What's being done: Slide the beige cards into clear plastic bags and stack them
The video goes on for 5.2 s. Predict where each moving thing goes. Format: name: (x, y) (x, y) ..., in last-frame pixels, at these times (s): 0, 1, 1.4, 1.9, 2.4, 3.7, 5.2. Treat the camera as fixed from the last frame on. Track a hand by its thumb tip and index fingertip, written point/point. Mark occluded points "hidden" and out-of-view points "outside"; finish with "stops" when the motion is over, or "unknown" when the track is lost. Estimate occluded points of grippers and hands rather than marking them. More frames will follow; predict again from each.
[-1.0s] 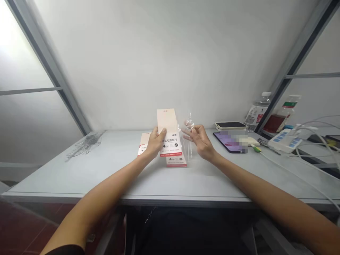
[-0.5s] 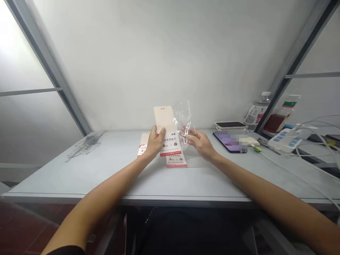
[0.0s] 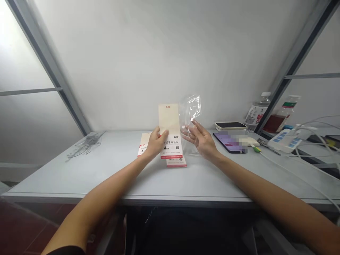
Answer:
beige card with red and white label: (171, 132) (168, 130) (170, 131) (175, 135) (179, 135) (183, 135) (178, 137)
clear plastic bag: (191, 126) (189, 130) (189, 131) (187, 136) (183, 135) (182, 135) (178, 135)
left hand: (169, 131)/(169, 128) (166, 128)/(166, 129) (170, 131)/(167, 129) (174, 136)/(172, 135) (174, 135)/(175, 139) (175, 138)/(172, 141) (174, 135)/(172, 142)
right hand: (194, 128)/(191, 118) (187, 134)/(180, 131) (185, 135)/(180, 133) (180, 142)/(173, 142) (185, 137)/(180, 139) (183, 138)/(179, 140) (182, 143)/(177, 142)

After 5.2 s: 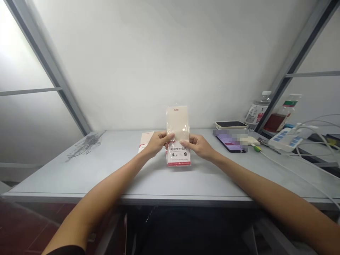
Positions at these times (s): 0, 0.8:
left hand: (174, 135)/(172, 142) (173, 136)/(166, 145)

